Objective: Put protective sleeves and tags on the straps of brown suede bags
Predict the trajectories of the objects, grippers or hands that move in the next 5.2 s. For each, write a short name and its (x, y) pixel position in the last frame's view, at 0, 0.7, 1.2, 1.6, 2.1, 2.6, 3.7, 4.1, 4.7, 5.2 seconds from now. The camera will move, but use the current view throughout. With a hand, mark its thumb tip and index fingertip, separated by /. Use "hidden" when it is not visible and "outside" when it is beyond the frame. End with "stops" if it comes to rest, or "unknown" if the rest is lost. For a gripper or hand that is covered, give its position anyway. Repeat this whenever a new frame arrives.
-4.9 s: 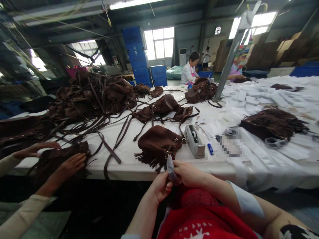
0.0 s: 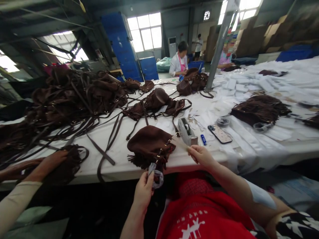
coiled strap in translucent sleeve: (156, 177) (155, 176) (155, 175) (154, 174) (148, 171) (147, 173) (143, 174) (145, 176) (149, 176) (144, 175)
brown and white paper tag strip: (181, 143) (207, 122) (167, 179) (160, 176) hidden hidden (144, 169) (146, 172) (151, 172) (143, 171)
left hand: (155, 173)/(155, 176) (154, 171)/(154, 174) (154, 172)/(153, 173) (154, 172)/(152, 173) (148, 172)/(145, 169) (148, 172)/(147, 170) (147, 170)/(141, 162) (148, 172)/(146, 167) (152, 174)/(153, 168) (145, 171)/(145, 166)
right hand: (188, 147)/(190, 155) (211, 129)/(208, 132) (175, 180)/(179, 184) (161, 179)/(163, 185) (149, 175)/(147, 175) (151, 180)/(149, 176) (145, 168)/(146, 165) (145, 169)/(146, 169) (149, 171)/(149, 170) (158, 180)/(142, 171)

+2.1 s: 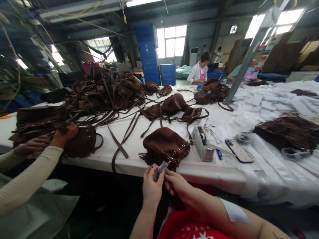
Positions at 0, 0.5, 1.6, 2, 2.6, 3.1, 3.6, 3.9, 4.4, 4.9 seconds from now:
brown and white paper tag strip: hidden hidden (158, 168) (160, 172) (165, 173) (158, 170) (160, 170) (159, 170) (160, 171) (162, 170)
piece of clear tape: hidden hidden hidden hidden hidden hidden hidden (207, 145) (212, 152) (211, 156)
left hand: (162, 172)/(158, 169) (162, 172)/(160, 170) (162, 170)/(156, 160) (162, 172)/(160, 167) (166, 175)/(167, 170) (160, 170)/(159, 165) (160, 171)/(158, 166) (159, 171)/(157, 166) (159, 171)/(157, 167) (162, 171)/(160, 165)
right hand: (162, 175)/(159, 175) (165, 181)/(162, 177) (160, 167)/(161, 165) (160, 168)/(160, 168) (164, 171)/(163, 170) (171, 182)/(157, 169) (203, 143)/(199, 141) (209, 144)/(208, 148) (210, 152)/(210, 156) (210, 157)/(211, 161)

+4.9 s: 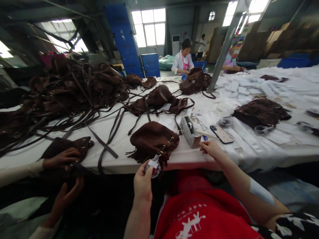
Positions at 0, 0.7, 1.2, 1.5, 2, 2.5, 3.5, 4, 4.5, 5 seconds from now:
brown suede fringed bag: (154, 141) (154, 141) (154, 141) (154, 141) (154, 141) (154, 141) (155, 141) (149, 139) (136, 137) (121, 133)
coiled strap in translucent sleeve: (154, 167) (153, 168) (152, 167) (155, 166) (155, 167) (152, 168) (170, 168) (156, 163) (128, 182) (127, 168)
brown and white paper tag strip: (153, 164) (153, 166) (152, 165) (155, 166) (156, 167) (152, 168) (169, 168) (151, 162) (117, 182) hidden
piece of clear tape: (199, 143) (159, 166) hidden hidden hidden hidden hidden hidden hidden hidden
left hand: (153, 166)/(150, 160) (153, 167)/(150, 161) (153, 165)/(149, 162) (151, 163)/(152, 162) (153, 168)/(152, 163) (151, 169)/(145, 165) (164, 163)/(151, 150) (144, 145)/(144, 142) (113, 145)/(111, 140) (99, 138)/(96, 133)
right hand: (198, 144)/(199, 148) (156, 169)/(159, 175) (156, 171)/(155, 176) (154, 171)/(156, 174) (150, 168)/(154, 173) (155, 166)/(156, 171) (172, 170)/(175, 178) (182, 169)/(178, 170) (174, 142)/(170, 125) (170, 182)/(160, 179)

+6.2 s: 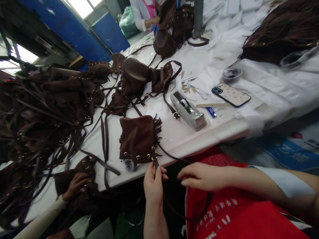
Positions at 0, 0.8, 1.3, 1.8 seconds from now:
brown suede fringed bag: (138, 138) (140, 149) (142, 147) (145, 145)
coiled strap in translucent sleeve: (130, 164) (128, 190) (136, 191) (143, 190)
left hand: (161, 166)/(158, 162) (156, 187)/(155, 181) (161, 177)/(160, 171) (170, 170)/(166, 164)
right hand: (184, 187)/(178, 181) (148, 158)/(151, 174) (152, 149)/(155, 168) (159, 144)/(162, 160)

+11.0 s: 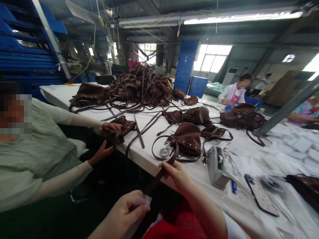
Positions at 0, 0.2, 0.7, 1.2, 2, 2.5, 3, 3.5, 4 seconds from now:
translucent protective sleeve: (145, 201) (143, 203) (138, 202) (133, 207) (126, 218) (139, 202) (137, 205) (135, 208) (139, 205)
left hand: (151, 206)/(148, 217) (149, 205)/(147, 216) (142, 203)/(142, 207) (138, 212)/(136, 217) (134, 221)/(139, 219) (143, 199)/(145, 216) unknown
right hand: (160, 170)/(155, 174) (149, 187)/(145, 187) (184, 158)/(177, 162) (200, 154)/(192, 157) (196, 157)/(189, 160) (150, 190)/(144, 189) (162, 174)/(153, 170) (150, 180)/(145, 179) (155, 174)/(151, 181)

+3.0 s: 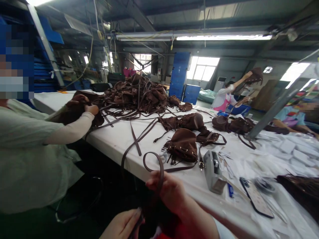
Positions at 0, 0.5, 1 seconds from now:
right hand: (161, 180)/(152, 177) (149, 187)/(143, 187) (153, 182)/(149, 189)

